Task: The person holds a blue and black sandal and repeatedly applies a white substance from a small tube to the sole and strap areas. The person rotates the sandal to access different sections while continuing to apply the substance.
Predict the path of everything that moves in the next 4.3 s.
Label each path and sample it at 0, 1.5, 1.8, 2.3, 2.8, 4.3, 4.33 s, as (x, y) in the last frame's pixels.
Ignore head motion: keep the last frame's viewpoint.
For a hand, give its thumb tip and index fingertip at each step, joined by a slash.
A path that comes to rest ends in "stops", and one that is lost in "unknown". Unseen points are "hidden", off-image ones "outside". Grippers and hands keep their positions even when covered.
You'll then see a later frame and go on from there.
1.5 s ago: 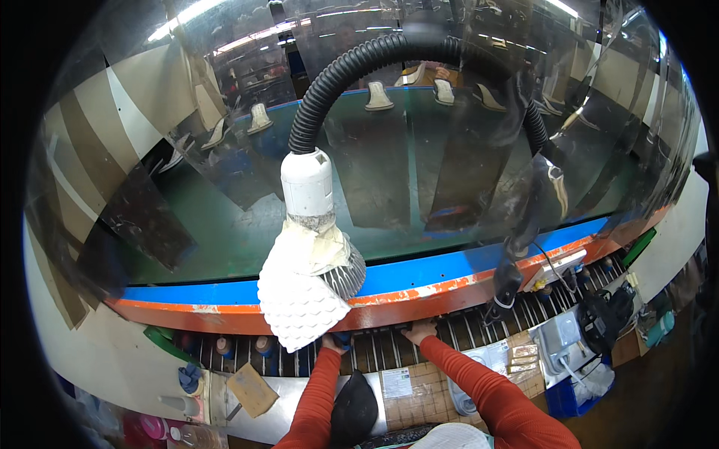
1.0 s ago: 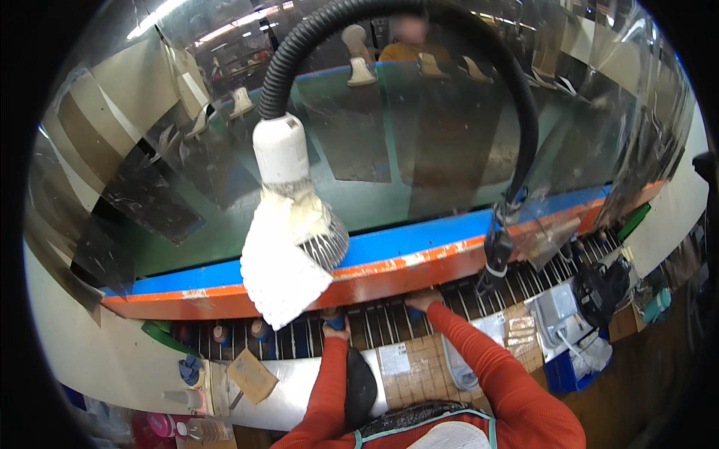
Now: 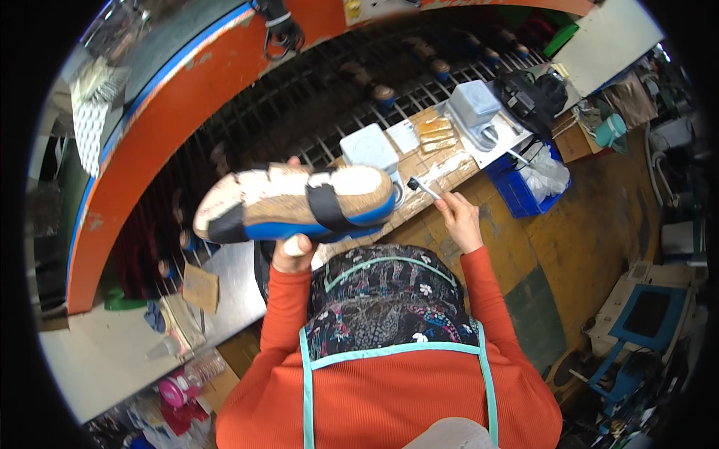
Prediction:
blue-lasted sandal with black straps: (294, 205) (322, 196) (332, 197) (337, 204) (332, 198) (319, 183) (318, 183)
white glue brush with dark bristles: (428, 190) (393, 165) (357, 189) (357, 127) (357, 137) (346, 149) (346, 149)
left hand: (307, 242)/(281, 170) (336, 181)/(280, 170) (344, 187)/(296, 186) (346, 196)/(314, 197) (333, 189)/(314, 190) (324, 173)/(302, 179) (324, 173)/(301, 180)
right hand: (436, 200)/(438, 200) (416, 181)/(421, 170) (377, 200)/(376, 185) (380, 143)/(383, 126) (382, 143)/(384, 127) (373, 162)/(373, 143) (372, 160)/(372, 142)

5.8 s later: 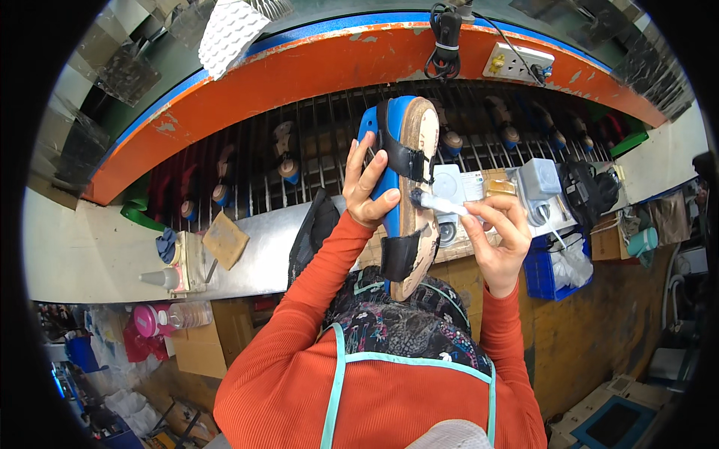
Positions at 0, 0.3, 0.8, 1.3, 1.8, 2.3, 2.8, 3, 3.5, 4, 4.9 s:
blue-lasted sandal with black straps: (407, 195) (404, 196) (405, 199) (399, 199) (401, 197) (396, 185) (394, 186) (391, 185) (395, 191) (405, 195) (392, 186)
white glue brush with dark bristles: (444, 205) (440, 221) (441, 211) (434, 234) (440, 203) (442, 239) (434, 207) (433, 205) (429, 234) (446, 203) (431, 209)
left hand: (405, 190)/(400, 189) (403, 187)/(398, 187) (402, 192)/(399, 193) (401, 188)/(390, 187) (417, 199)/(382, 178) (409, 171)/(372, 159) (401, 175)/(382, 167) (399, 173)/(379, 163) (398, 174)/(380, 158) (404, 176)/(389, 151) (382, 174)/(376, 145)
right hand: (462, 218)/(469, 205) (458, 234)/(465, 220) (463, 224)/(471, 210) (456, 235)/(462, 221) (459, 220)/(463, 209) (456, 251)/(458, 240) (450, 223)/(456, 211) (450, 219)/(457, 207) (446, 242)/(452, 228) (454, 224)/(460, 212) (447, 227)/(451, 216)

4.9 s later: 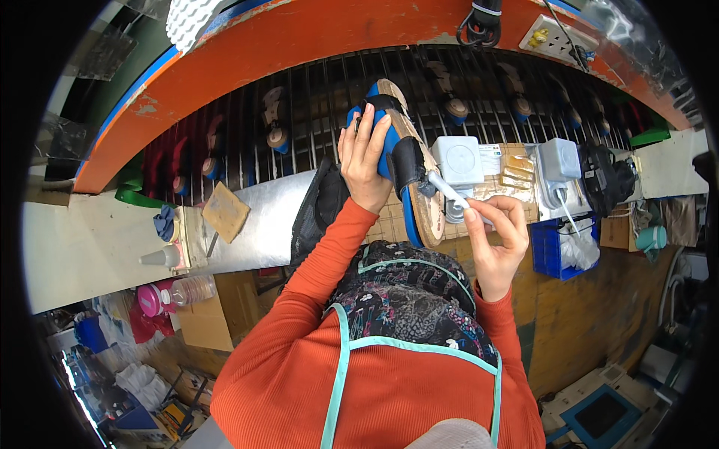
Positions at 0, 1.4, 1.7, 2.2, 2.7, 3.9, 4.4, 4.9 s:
blue-lasted sandal with black straps: (406, 161) (419, 164) (427, 174) (436, 200) (405, 203) (405, 191) (432, 196) (432, 194)
white glue brush with dark bristles: (449, 192) (456, 185) (459, 165) (467, 159) (477, 203) (474, 195) (477, 178) (482, 149)
left hand: (394, 145)/(388, 115) (412, 199)/(407, 148) (426, 235)/(428, 191) (423, 260)/(448, 220) (401, 259)/(429, 212) (380, 154)/(411, 157) (430, 183)/(432, 174) (432, 191)/(425, 172)
right hand: (465, 213)/(471, 202) (463, 194)/(467, 180) (471, 177)/(471, 164) (477, 164)/(476, 151) (483, 209)/(485, 203) (483, 214)/(488, 210) (486, 196)/(494, 185) (493, 171)/(502, 160)

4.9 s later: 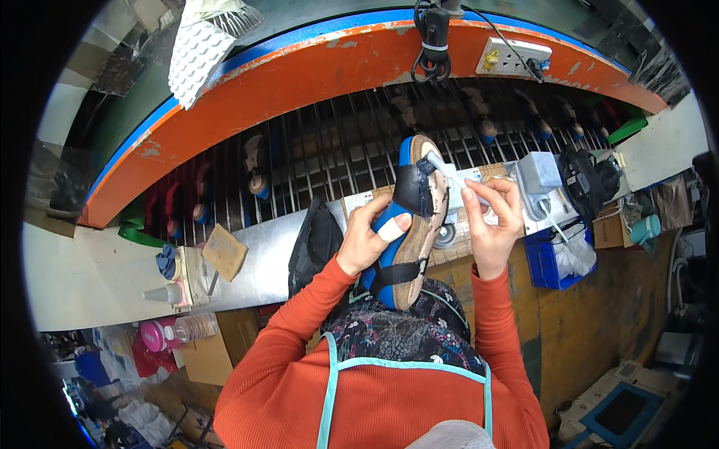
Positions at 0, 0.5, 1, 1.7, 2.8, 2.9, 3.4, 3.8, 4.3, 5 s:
blue-lasted sandal with black straps: (409, 222) (407, 223) (411, 225) (397, 223) (396, 217) (396, 216) (387, 209) (393, 215) stops
white glue brush with dark bristles: (449, 174) (453, 192) (455, 195) (436, 200) (435, 237) (435, 237) (429, 235) (430, 236) (432, 247) (438, 253)
left hand: (407, 219)/(402, 202) (404, 205)/(409, 205) (396, 195)/(415, 193) (388, 206)/(397, 194) (394, 198)/(393, 195) (395, 198)/(393, 194) (396, 190)/(387, 187) (403, 194)/(393, 194) (396, 186)/(393, 190) (392, 192)/(395, 191)
right hand: (462, 193)/(470, 182) (466, 204)/(471, 192) (469, 208)/(472, 198) (448, 218)/(455, 207) (450, 244)/(456, 234) (449, 244)/(456, 234) (450, 242)/(453, 233) (451, 238)/(452, 227) (451, 249)/(451, 238) (459, 249)/(457, 240)

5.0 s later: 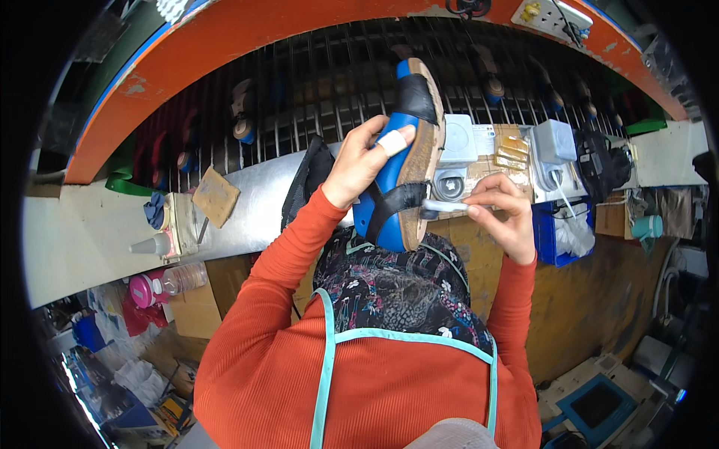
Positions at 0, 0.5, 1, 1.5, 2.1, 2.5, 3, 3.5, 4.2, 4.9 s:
blue-lasted sandal with black straps: (404, 159) (361, 183) (378, 178) (381, 169) (378, 167) (376, 165) (380, 171) (380, 192) (398, 231) (391, 130)
white glue brush with dark bristles: (448, 207) (464, 196) (453, 203) (440, 217) (431, 197) (433, 204) (437, 202) (424, 189) (419, 197) (415, 189)
left hand: (406, 132)/(407, 134) (327, 158)/(370, 151) (361, 156)/(372, 151) (377, 151)/(373, 144) (381, 157)/(370, 143) (379, 149)/(373, 143) (371, 135)/(383, 140) (389, 164)/(413, 171) (412, 205)/(429, 251) (348, 104)/(397, 108)
right hand: (472, 205)/(471, 195) (472, 204)/(475, 204) (464, 218)/(462, 215) (456, 229)/(460, 221) (452, 212)/(456, 203) (451, 215)/(455, 204) (453, 213)/(457, 201) (444, 191)/(445, 178) (440, 193)/(435, 179) (442, 197)/(446, 184)

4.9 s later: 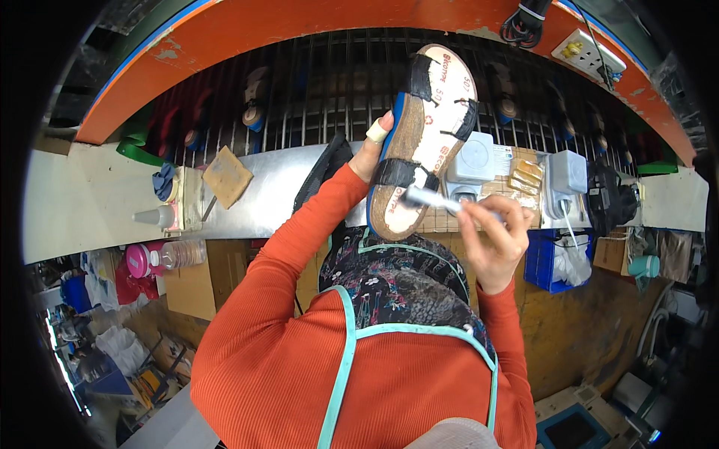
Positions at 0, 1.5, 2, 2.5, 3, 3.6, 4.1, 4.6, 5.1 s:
blue-lasted sandal with black straps: (422, 140) (328, 124) (327, 116) (322, 97) stops
blue-lasted sandal with black straps: hidden hidden (416, 120) (402, 182) (331, 147) (344, 158) (442, 177) (449, 185) (447, 181)
white glue brush with dark bristles: (436, 201) hidden hidden (490, 179) (473, 209) (471, 219) (505, 201) (506, 161) (514, 143)
left hand: (382, 107)/(428, 118) (309, 115)/(325, 110) (313, 112)/(328, 117) (393, 182)/(416, 177) (360, 195)/(294, 89) (309, 112)/(336, 74) (451, 159)/(448, 138) (445, 169)/(454, 151) (443, 168)/(453, 152)
right hand: (461, 212)/(467, 201) (409, 114)/(430, 111) (410, 102)/(425, 91) (478, 194)/(476, 194) (479, 219)/(481, 220) (479, 222)/(470, 229) (513, 227)/(527, 215) (511, 185)/(522, 171) (524, 170)/(536, 156)

